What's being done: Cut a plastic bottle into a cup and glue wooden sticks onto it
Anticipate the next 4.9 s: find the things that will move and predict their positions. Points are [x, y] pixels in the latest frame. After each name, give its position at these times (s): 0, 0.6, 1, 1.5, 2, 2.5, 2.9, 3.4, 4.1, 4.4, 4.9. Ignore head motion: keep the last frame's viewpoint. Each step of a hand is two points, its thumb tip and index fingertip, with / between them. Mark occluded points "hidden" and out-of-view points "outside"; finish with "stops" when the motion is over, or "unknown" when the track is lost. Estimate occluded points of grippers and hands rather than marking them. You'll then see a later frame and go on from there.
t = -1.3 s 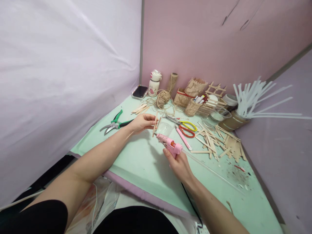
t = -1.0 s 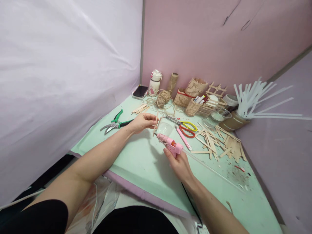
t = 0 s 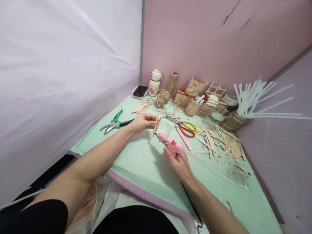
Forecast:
wooden popsicle stick: [156, 125] [156, 125] [157, 125] [158, 127] [159, 132] stops
left hand: [159, 124]/[159, 121] [159, 124]/[159, 122] [160, 126]/[159, 124] [160, 128]/[159, 125] [161, 133]/[160, 132] stops
right hand: [165, 147]/[162, 137] [165, 147]/[162, 139] [165, 147]/[162, 138] [165, 147]/[161, 136] [165, 147]/[163, 142] [164, 148]/[162, 142] [164, 148]/[163, 145] [164, 147]/[163, 143] [165, 147]/[163, 142] [164, 147]/[163, 142] [164, 148]/[162, 144]

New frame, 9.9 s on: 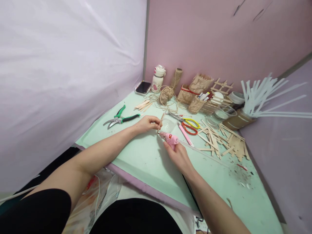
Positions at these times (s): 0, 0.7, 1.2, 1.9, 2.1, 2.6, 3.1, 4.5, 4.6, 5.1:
pink hot glue gun: [171, 139] [170, 139] [169, 139] [175, 138] [174, 138] [174, 138] [174, 139] [175, 139] [177, 138] [177, 139]
left hand: [161, 128]/[161, 127] [161, 127]/[161, 126] [161, 127]/[161, 126] [158, 117]/[158, 116] [159, 117]/[158, 116] [160, 121]/[159, 119] [161, 123]/[160, 121] [160, 123]/[159, 121] [158, 122]/[158, 121] [156, 123]/[156, 123]
right hand: [165, 142]/[164, 138] [165, 141]/[164, 141] [163, 142]/[163, 142] [169, 139]/[166, 140] [167, 140]/[164, 142] [168, 141]/[165, 136] [167, 142]/[165, 136] [168, 142]/[164, 141] [170, 141]/[167, 146] [174, 139]/[169, 144]

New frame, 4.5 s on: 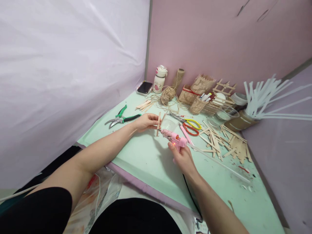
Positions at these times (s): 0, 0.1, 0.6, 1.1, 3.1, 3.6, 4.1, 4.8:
right hand: [170, 142]/[166, 142] [172, 141]/[168, 147] [175, 140]/[171, 144] [173, 140]/[170, 144] [174, 139]/[170, 146] stops

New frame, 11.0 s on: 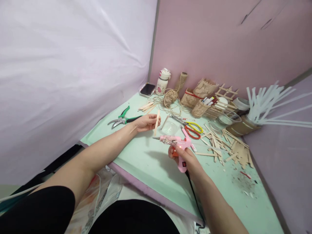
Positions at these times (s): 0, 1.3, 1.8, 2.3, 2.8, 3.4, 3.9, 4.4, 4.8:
pink hot glue gun: [178, 144] [187, 138] [187, 138] [185, 138] [191, 138] [181, 145] stops
wooden popsicle stick: [156, 124] [158, 140] [158, 140] [157, 139] [157, 132] [159, 126] [160, 128] stops
left hand: [159, 120]/[159, 120] [161, 136]/[163, 137] [161, 136]/[163, 137] [161, 134]/[163, 136] [160, 128]/[161, 128] [160, 124]/[161, 123] [161, 128]/[162, 126] stops
right hand: [175, 145]/[172, 152] [186, 138]/[181, 143] [186, 138]/[181, 142] [183, 139]/[179, 144] [190, 138]/[184, 143] [174, 148]/[170, 139] [172, 150]/[173, 149] unknown

